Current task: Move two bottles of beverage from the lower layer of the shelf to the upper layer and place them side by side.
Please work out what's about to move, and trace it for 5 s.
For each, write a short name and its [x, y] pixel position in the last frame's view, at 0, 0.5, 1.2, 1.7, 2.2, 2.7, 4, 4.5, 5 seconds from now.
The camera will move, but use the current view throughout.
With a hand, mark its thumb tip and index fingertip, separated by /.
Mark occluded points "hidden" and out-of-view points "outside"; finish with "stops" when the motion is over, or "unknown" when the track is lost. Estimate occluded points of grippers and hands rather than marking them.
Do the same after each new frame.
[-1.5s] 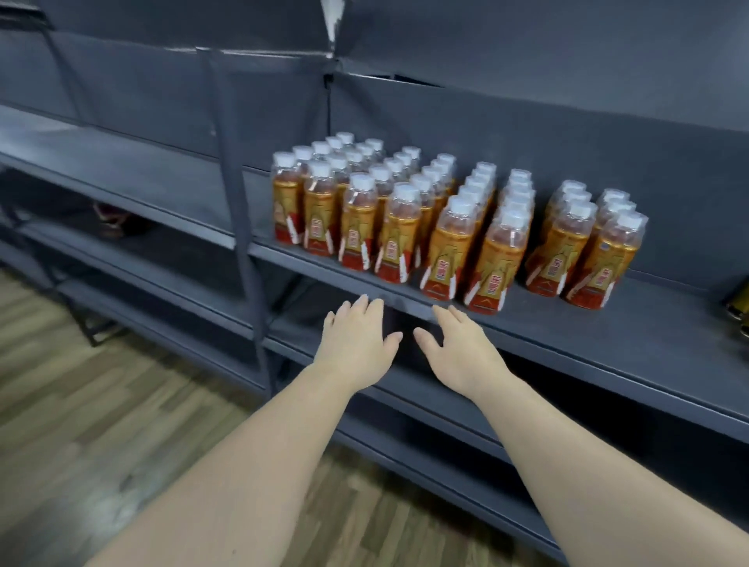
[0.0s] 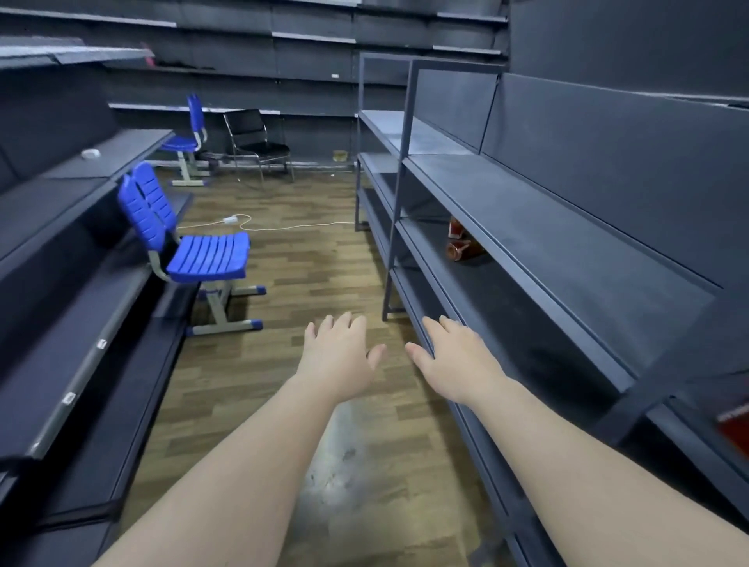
left hand: [382, 343]/[361, 327] [338, 266]/[326, 253] [342, 203]/[332, 198] [361, 192]/[354, 190] [375, 181]/[371, 182] [400, 192]/[397, 193] [458, 227]/[455, 212] [458, 223]/[454, 214] [454, 227]/[448, 217]
right hand: [410, 342]/[426, 315] [365, 269]/[385, 256] [366, 211]/[379, 204] [378, 198]/[389, 195] [386, 191]/[400, 190] [408, 203]/[422, 204] [460, 243]/[481, 242] [457, 244]/[477, 241] [457, 233]/[474, 232]

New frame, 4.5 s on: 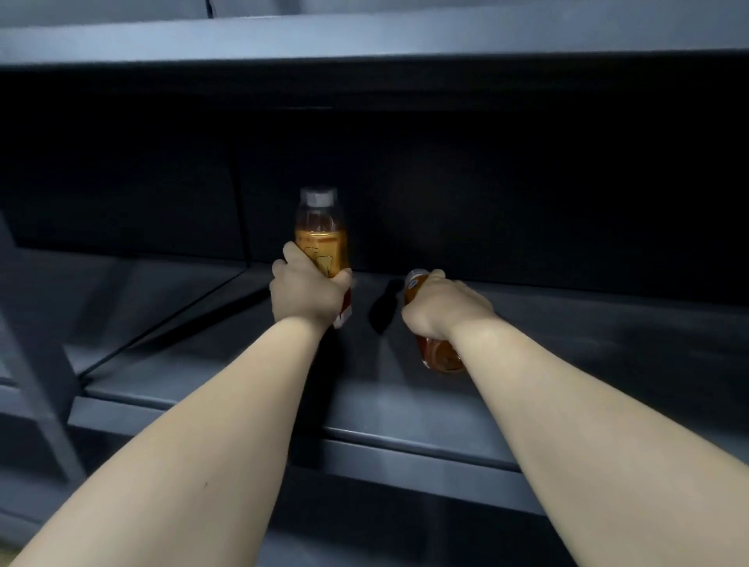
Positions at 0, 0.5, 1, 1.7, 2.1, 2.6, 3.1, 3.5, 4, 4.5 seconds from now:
orange drink bottle with clear cap: [323, 257] [331, 268] [329, 269] [333, 275] [332, 278] [289, 275] [180, 304] hidden hidden hidden
orange drink bottle with clear cap: [433, 323] [423, 300] [430, 282] [416, 280] [416, 280] [389, 296] [355, 361] [732, 138] hidden hidden
left hand: [347, 266]/[302, 252] [360, 279]/[307, 263] [359, 280]/[301, 258] [366, 289]/[307, 272] [365, 289]/[304, 271] [330, 288]/[264, 288] [268, 344]/[132, 313] unknown
right hand: [409, 316]/[437, 279] [400, 284]/[433, 258] [400, 302]/[452, 252] [388, 292]/[438, 263] [384, 295]/[436, 266] [356, 315]/[400, 287] [271, 378]/[382, 322] unknown

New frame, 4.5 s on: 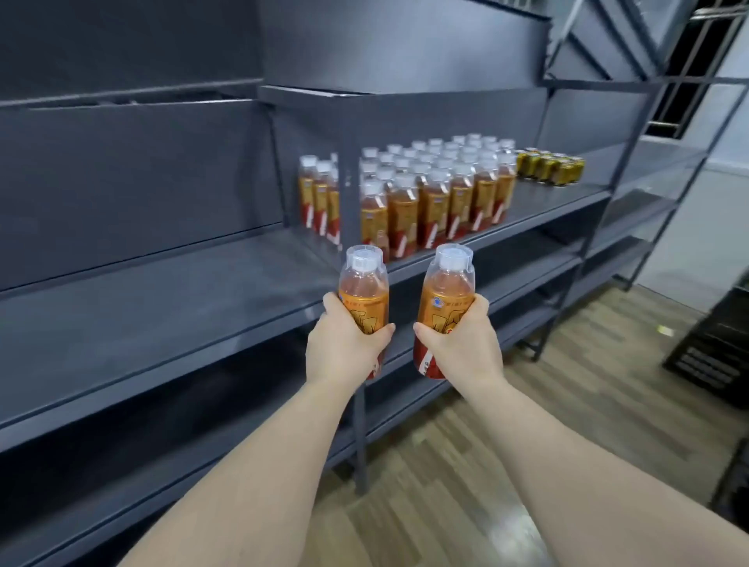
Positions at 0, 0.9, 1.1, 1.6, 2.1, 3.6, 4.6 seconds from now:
orange drink bottle with clear cap: [364, 311] [545, 226] [563, 216] [583, 189] [547, 171] [503, 179] [497, 180]
orange drink bottle with clear cap: [445, 310] [607, 240] [620, 228] [637, 199] [593, 172] [524, 174] [519, 173]
left hand: [394, 318]/[349, 301] [566, 236]/[536, 219] [584, 225]/[554, 211] [601, 195]/[573, 185] [563, 172]/[533, 165] [515, 185]/[493, 179] [509, 188]/[489, 181]
right hand: [416, 319]/[458, 298] [581, 241]/[619, 236] [596, 231]/[630, 225] [620, 201]/[648, 194] [578, 176]/[600, 165] [520, 184]/[527, 170] [514, 184]/[521, 170]

